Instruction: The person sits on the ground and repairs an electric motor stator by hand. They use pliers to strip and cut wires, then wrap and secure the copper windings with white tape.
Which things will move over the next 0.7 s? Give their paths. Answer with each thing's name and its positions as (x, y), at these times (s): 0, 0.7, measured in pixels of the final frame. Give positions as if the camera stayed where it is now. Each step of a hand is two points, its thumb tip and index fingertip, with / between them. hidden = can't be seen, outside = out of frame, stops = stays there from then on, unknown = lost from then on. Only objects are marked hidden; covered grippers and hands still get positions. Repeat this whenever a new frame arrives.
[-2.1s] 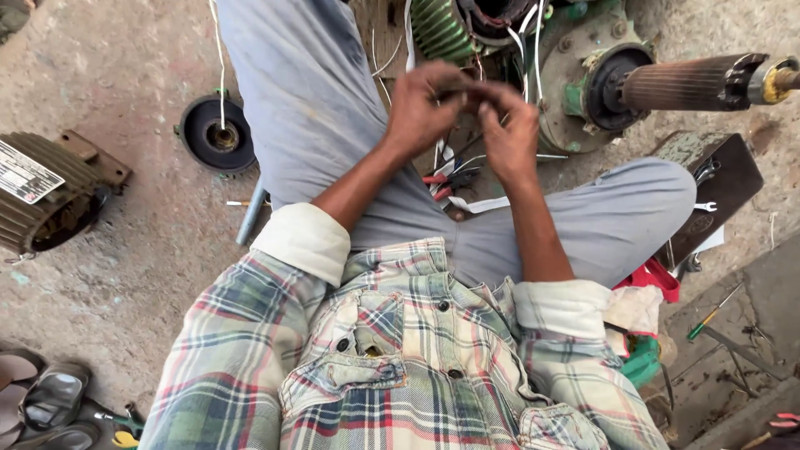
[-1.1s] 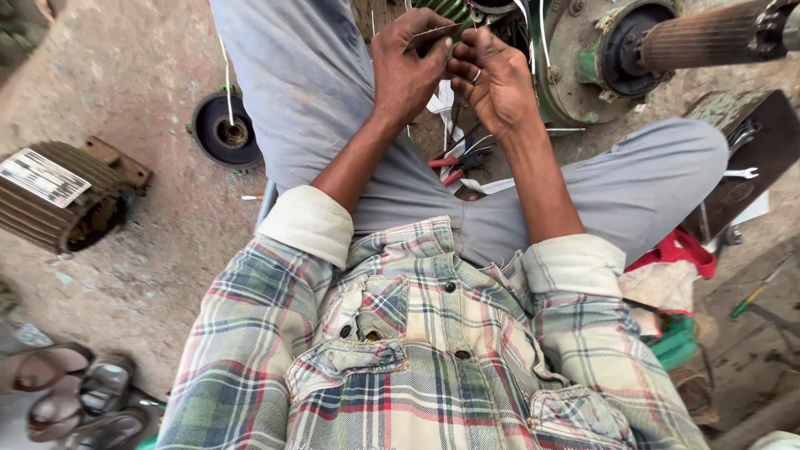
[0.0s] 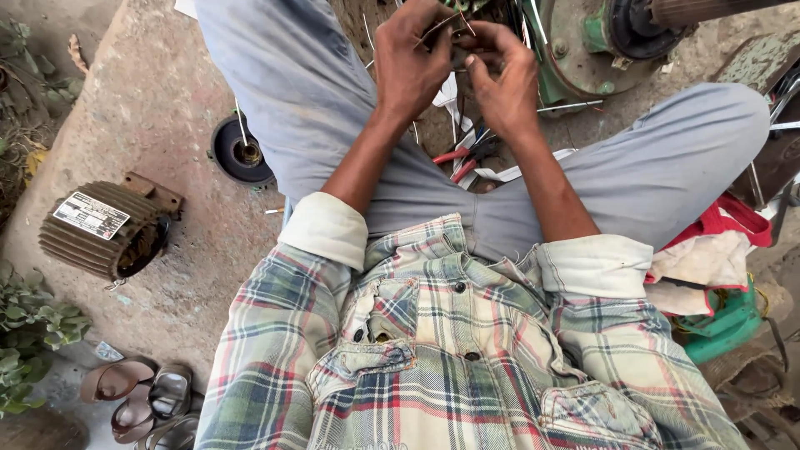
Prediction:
left hand: (447, 31)/(447, 19) (422, 102)/(423, 88)
right hand: (470, 57)/(470, 30) (451, 44)/outside

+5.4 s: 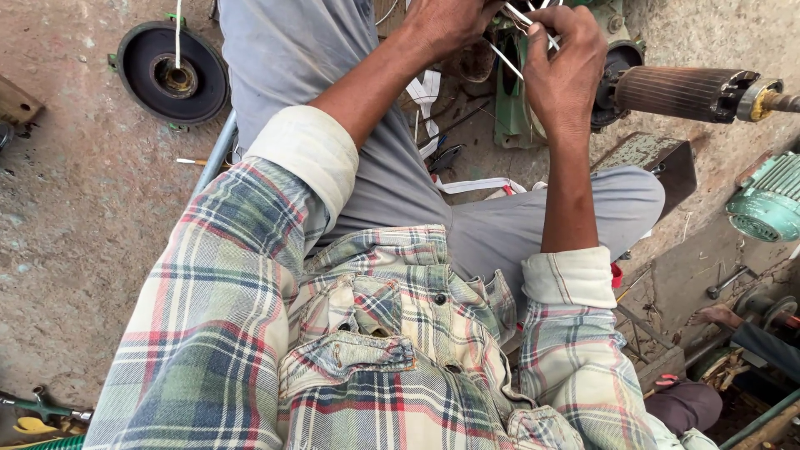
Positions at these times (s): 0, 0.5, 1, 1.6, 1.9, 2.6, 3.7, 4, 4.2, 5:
steel scissors: hidden hidden (240, 170) (233, 148) (230, 137) (414, 113) (407, 186) (435, 168) (438, 155) (291, 206)
long white insulation sleeve: (505, 60) (508, 65) (493, 91) (481, 115) (481, 114) (492, 98) (519, 86) (517, 92) (519, 92) (510, 136)
short white sleeve piece: hidden hidden hidden hidden hidden hidden (478, 91) (456, 110) (445, 129) (432, 115)
right hand: (542, 28)/(537, 26) (542, 33)/(551, 36) (470, 133)/(470, 135) (442, 177)/(439, 178) (454, 185)/(450, 182) (481, 145)/(475, 143) (501, 122)/(489, 110) (484, 133)/(476, 126) (478, 141)/(475, 135) (434, 133)/(441, 121)

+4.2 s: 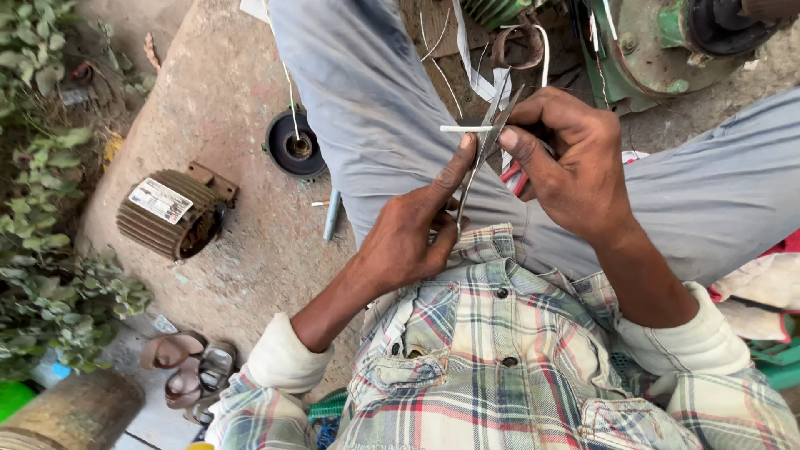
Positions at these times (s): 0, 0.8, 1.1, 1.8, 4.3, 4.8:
steel scissors: (481, 153) (388, 225) (402, 219) stops
long white insulation sleeve: (545, 65) (565, 112) stops
short white sleeve piece: (466, 129) (475, 116) (657, 32) outside outside outside
left hand: (451, 226)/(465, 137) (385, 265)/(393, 246) (440, 128)/(446, 112) (547, 0)/outside unknown
right hand: (500, 131)/(502, 124) (480, 131)/(487, 118) (630, 47)/(630, 35) outside outside outside

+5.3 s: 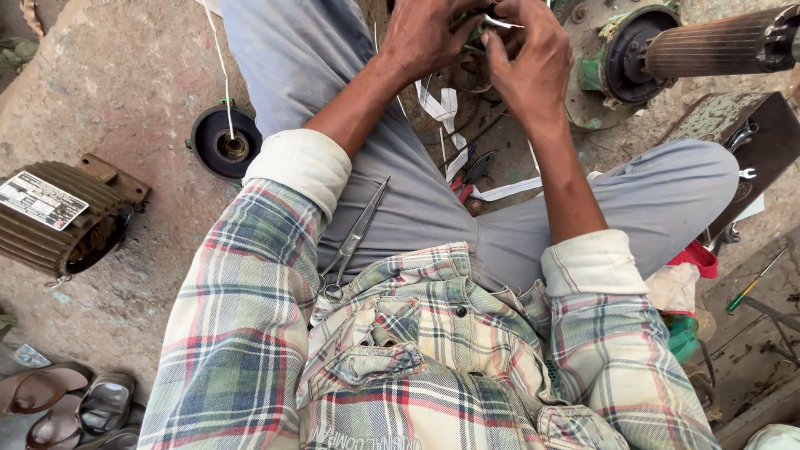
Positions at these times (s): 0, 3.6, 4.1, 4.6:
long black insulation sleeve: hidden (503, 168) (511, 170) (535, 59)
right hand: (494, 36)/(504, 19) (513, 79)/(508, 45) (515, 46)/(518, 37) (528, 50)/(526, 52)

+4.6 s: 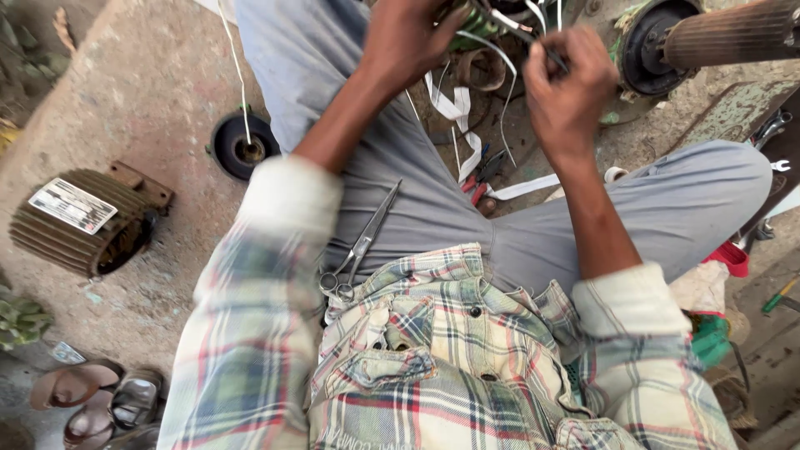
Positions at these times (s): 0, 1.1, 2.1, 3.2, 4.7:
steel scissors: (362, 240) (393, 213) (442, 182) (399, 240) (399, 240)
long black insulation sleeve: (550, 56) (429, 93) (438, 154) (494, 153) (494, 153)
short black sleeve piece: hidden hidden (401, 150) (537, 57) (564, 41)
right hand: (542, 47)/(540, 49) (461, 112)/(459, 107) (448, 182)/(459, 142) (539, 85)/(538, 83) (542, 39)/(548, 37)

